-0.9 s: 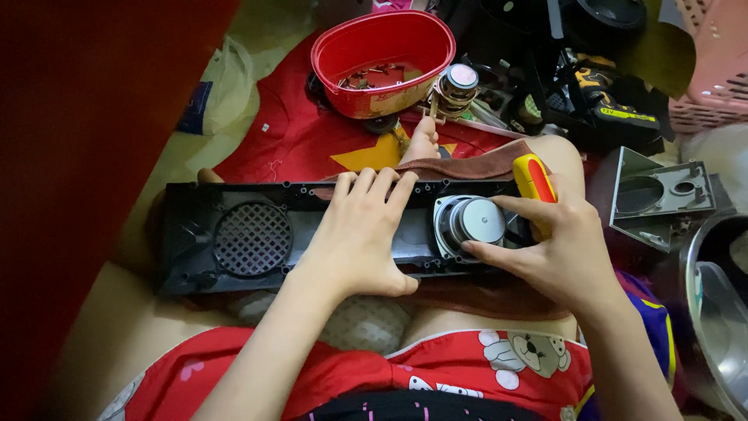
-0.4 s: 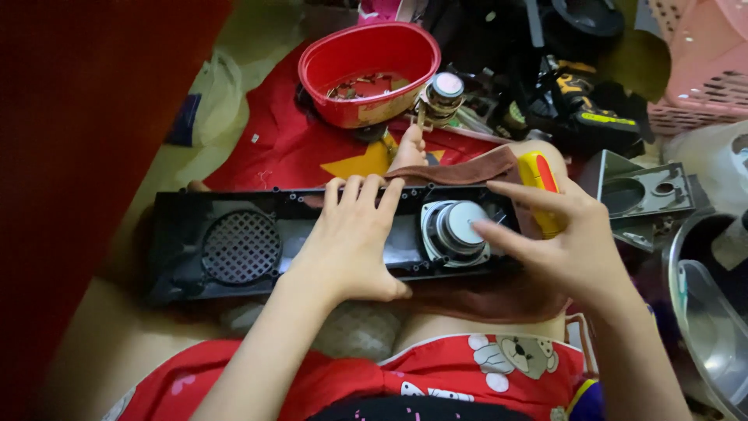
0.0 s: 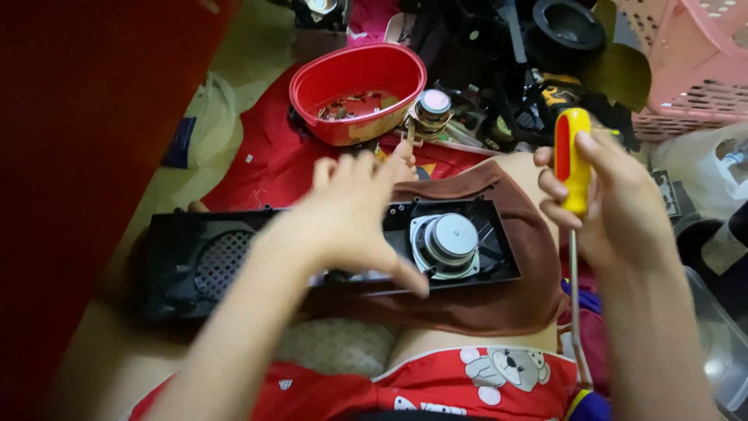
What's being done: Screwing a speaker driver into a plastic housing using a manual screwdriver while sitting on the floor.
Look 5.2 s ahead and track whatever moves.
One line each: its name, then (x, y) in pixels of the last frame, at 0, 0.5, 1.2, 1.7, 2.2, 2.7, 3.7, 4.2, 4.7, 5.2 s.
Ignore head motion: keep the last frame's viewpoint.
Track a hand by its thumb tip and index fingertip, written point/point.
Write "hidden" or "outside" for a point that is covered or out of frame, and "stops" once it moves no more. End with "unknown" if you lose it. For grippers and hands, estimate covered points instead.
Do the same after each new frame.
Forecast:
yellow and red screwdriver: (574, 213) (544, 199) (534, 199) (531, 201) (526, 200) (524, 203) (524, 209) stops
red plastic tub of screws: (358, 94) (358, 94) (356, 99) (353, 100) (353, 100) (364, 103) (358, 98) (362, 111) (355, 107) (354, 107)
left hand: (420, 293)/(399, 141) (330, 108)/(340, 109) (341, 118)/(347, 117) (356, 112)/(361, 110) (363, 110)/(352, 110) (325, 109)/(335, 111) (353, 117)/(343, 123) (344, 173)/(355, 166) (333, 138)/(343, 135) (320, 136)/(335, 133)
right hand: (586, 134)/(570, 127) (583, 135)/(556, 158) (567, 138)/(541, 157) (565, 138)/(539, 156) (560, 136)/(533, 155) (557, 139)/(534, 157) (555, 145)/(532, 165) (553, 143)/(530, 164) (555, 148)/(535, 167) (554, 151)/(533, 169)

